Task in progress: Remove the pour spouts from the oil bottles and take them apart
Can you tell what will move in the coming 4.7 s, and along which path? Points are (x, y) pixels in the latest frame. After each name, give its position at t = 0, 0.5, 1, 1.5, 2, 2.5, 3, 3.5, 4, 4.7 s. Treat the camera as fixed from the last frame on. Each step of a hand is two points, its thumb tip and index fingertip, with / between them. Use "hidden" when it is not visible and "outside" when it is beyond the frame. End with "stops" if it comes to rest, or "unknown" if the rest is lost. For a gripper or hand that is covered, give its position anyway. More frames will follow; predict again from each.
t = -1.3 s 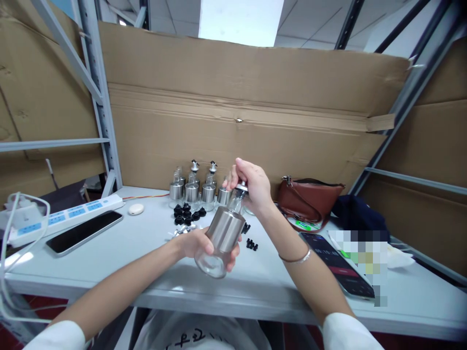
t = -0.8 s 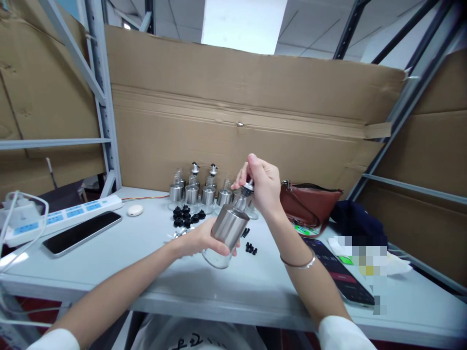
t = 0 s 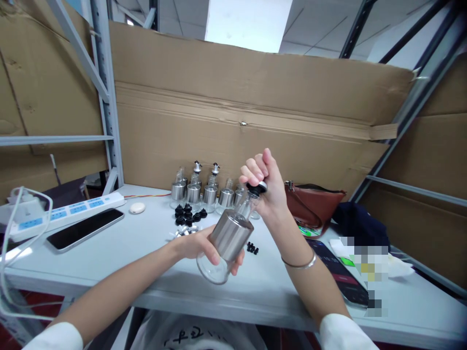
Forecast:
glass oil bottle with steel sleeve: (231, 236) (227, 215) (230, 197) (227, 199) (231, 197) stops
silver pour spout body: (260, 185) hidden hidden hidden (230, 193) (225, 207) (221, 216) stops
black spout lever: hidden hidden hidden hidden hidden (231, 204) (228, 212) stops
black spout stopper: (255, 191) hidden hidden hidden (229, 198) (220, 216) (217, 221) stops
left hand: (216, 268)/(240, 251) (238, 234)/(235, 224) (192, 187)/(187, 183) (194, 188)/(190, 185) (210, 202)/(202, 190) (225, 219)/(224, 212) (223, 222)/(221, 219) (220, 220)/(221, 218) stops
right hand: (270, 142)/(269, 174) (230, 191)/(227, 186) (234, 178)/(238, 178) (227, 186)/(230, 182) (232, 191)/(234, 184) (227, 214)/(229, 197) (221, 221)/(224, 205) stops

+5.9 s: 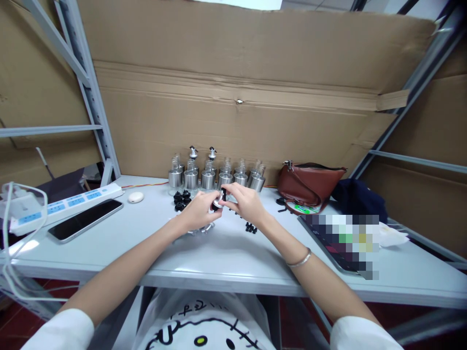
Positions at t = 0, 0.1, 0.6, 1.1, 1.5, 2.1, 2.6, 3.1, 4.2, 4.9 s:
silver pour spout body: (218, 201) (220, 204) (219, 202) (219, 202) (219, 201) (223, 205) (228, 204) (229, 198) (219, 191) (225, 197)
black spout lever: (224, 194) (226, 195) (246, 203) (243, 206) (244, 208) hidden hidden hidden hidden hidden
black spout stopper: (215, 207) (217, 210) hidden hidden hidden hidden hidden (223, 204) (217, 198) (230, 203)
left hand: (218, 210)/(218, 209) (220, 214)/(221, 212) (215, 207)/(222, 202) (215, 207)/(221, 203) (222, 208)/(219, 205) (226, 217)/(217, 218) (229, 214)/(220, 216) (227, 210)/(230, 199) (224, 201)/(220, 192) (214, 194)/(215, 195)
right hand: (220, 203)/(221, 190) (224, 200)/(223, 194) (243, 203)/(247, 203) (240, 205)/(246, 208) (239, 186)/(236, 189) (229, 196)/(222, 198) (234, 192)/(231, 200) (232, 188)/(238, 201) (222, 192)/(216, 192) (224, 204)/(220, 193)

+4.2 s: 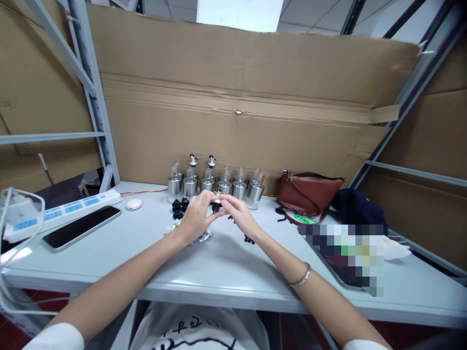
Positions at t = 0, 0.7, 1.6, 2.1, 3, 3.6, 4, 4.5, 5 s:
silver pour spout body: (218, 199) (223, 206) (220, 207) (223, 210) (225, 208) (228, 208) (227, 210) (228, 205) (227, 212)
black spout stopper: (216, 206) (229, 211) (227, 215) hidden hidden hidden hidden hidden hidden
left hand: (223, 210)/(219, 200) (213, 202)/(214, 203) (213, 208)/(210, 216) (218, 213)/(217, 224) (218, 211)/(219, 222) (219, 213)/(220, 223) (217, 214)/(212, 221) (219, 210)/(212, 216) (223, 220)/(215, 227)
right hand: (221, 200)/(215, 200) (223, 212)/(219, 201) (220, 212)/(216, 206) (223, 208)/(220, 209) (227, 208)/(220, 206) (226, 208)/(221, 193) (225, 209)/(225, 207) (226, 201)/(228, 203) (225, 207)/(225, 209)

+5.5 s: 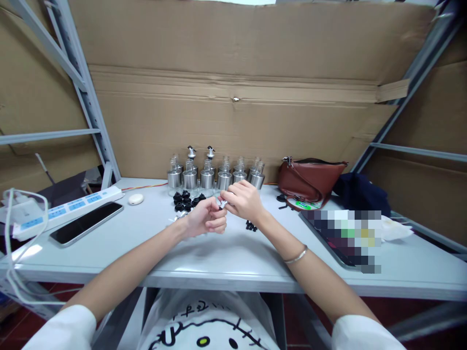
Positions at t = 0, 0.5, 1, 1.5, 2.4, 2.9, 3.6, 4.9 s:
silver pour spout body: (223, 203) (274, 177) (244, 190) (239, 196) (248, 211) (250, 216) (250, 217) (227, 197)
small black spout cap: (209, 199) (204, 199) (209, 197) (228, 197) (248, 223) (248, 230) (252, 231) (252, 232)
left hand: (220, 209)/(208, 215) (207, 206)/(196, 210) (204, 195)/(207, 197) (210, 194)/(220, 197) (206, 194)/(209, 195) (207, 196)/(209, 196) (208, 199)/(210, 197) (225, 204)/(226, 204)
right hand: (222, 197)/(225, 199) (266, 172)/(266, 177) (237, 189)/(236, 192) (228, 199)/(228, 201) (249, 222)/(247, 222) (255, 227)/(250, 230) (256, 226)/(248, 232) (227, 187)/(232, 202)

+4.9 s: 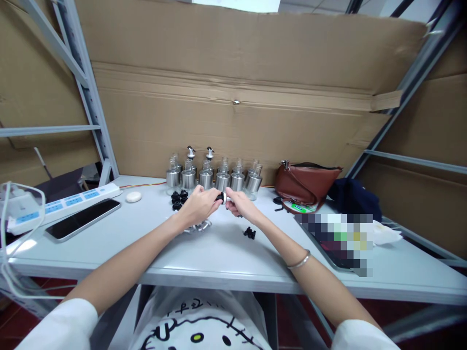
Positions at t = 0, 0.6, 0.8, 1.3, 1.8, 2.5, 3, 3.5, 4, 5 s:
silver pour spout body: (225, 197) (218, 193) (218, 192) (235, 181) (232, 190) (217, 216) (212, 217) stops
black spout stopper: (220, 197) (214, 193) (213, 190) (186, 181) (192, 196) (195, 199) (195, 199) (195, 199) (195, 199) hidden
left hand: (223, 205)/(224, 204) (212, 189)/(209, 197) (215, 188)/(208, 196) (187, 185)/(183, 184) (192, 194)/(195, 192) (193, 196)/(196, 194) (192, 195)/(197, 190) (193, 196)/(196, 197) (191, 196)/(195, 197) (217, 182)/(198, 155)
right hand: (225, 187)/(230, 203) (219, 191)/(226, 205) (217, 195)/(223, 202) (240, 183)/(235, 177) (236, 190)/(231, 189) (219, 216)/(220, 217) (215, 225)/(210, 219) (216, 219)/(211, 216) (213, 151)/(213, 145) unknown

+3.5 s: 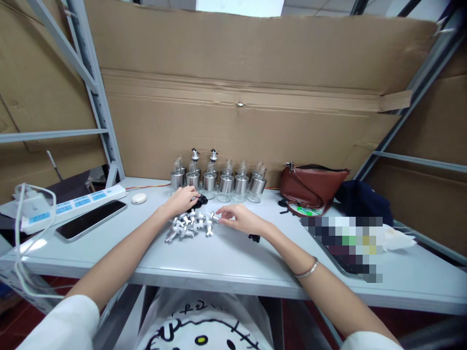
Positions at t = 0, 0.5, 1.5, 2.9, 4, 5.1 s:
glass oil bottle with steel sleeve: (212, 170) (212, 170) hidden (218, 196) (215, 178) (211, 177)
silver and black pour spout: (214, 156) (214, 156) hidden (239, 154) (225, 171) (216, 180)
left hand: (197, 197)/(200, 198) (195, 197)/(199, 199) (221, 183)/(202, 157) (218, 205)/(230, 189) (203, 199)/(207, 193) (212, 198)/(210, 188)
right hand: (220, 221)/(215, 217) (217, 153)/(217, 147) unknown

